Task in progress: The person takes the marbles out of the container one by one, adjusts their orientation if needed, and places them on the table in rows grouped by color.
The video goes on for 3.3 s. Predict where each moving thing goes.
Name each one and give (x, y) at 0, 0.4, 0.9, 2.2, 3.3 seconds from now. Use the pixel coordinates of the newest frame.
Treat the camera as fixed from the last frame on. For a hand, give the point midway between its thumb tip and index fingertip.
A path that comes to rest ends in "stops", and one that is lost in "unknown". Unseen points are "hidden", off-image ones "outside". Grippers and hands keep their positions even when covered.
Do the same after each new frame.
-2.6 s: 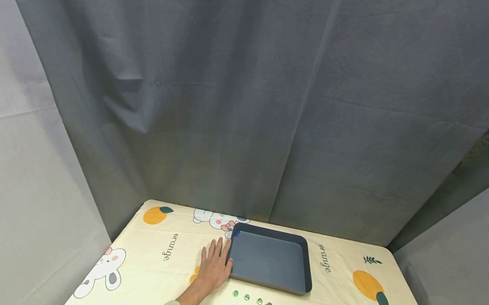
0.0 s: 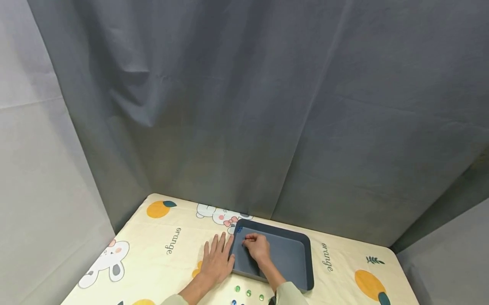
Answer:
blue glass marble: (238, 230) (238, 230) (238, 230) (239, 232) (264, 244)
right hand: (251, 236) (249, 231) (247, 229) (246, 229) (270, 240)

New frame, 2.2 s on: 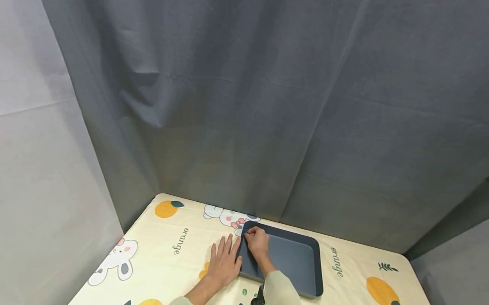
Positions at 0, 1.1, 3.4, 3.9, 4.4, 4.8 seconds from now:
blue glass marble: (246, 234) (272, 247) hidden hidden hidden hidden
right hand: (254, 231) (278, 243) unknown

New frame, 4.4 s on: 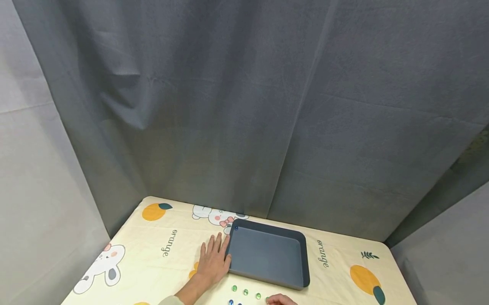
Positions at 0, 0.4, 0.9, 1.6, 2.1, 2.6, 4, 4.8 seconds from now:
right hand: (273, 297) (271, 271) (261, 245) (250, 237) (246, 230) (244, 228) (248, 234) unknown

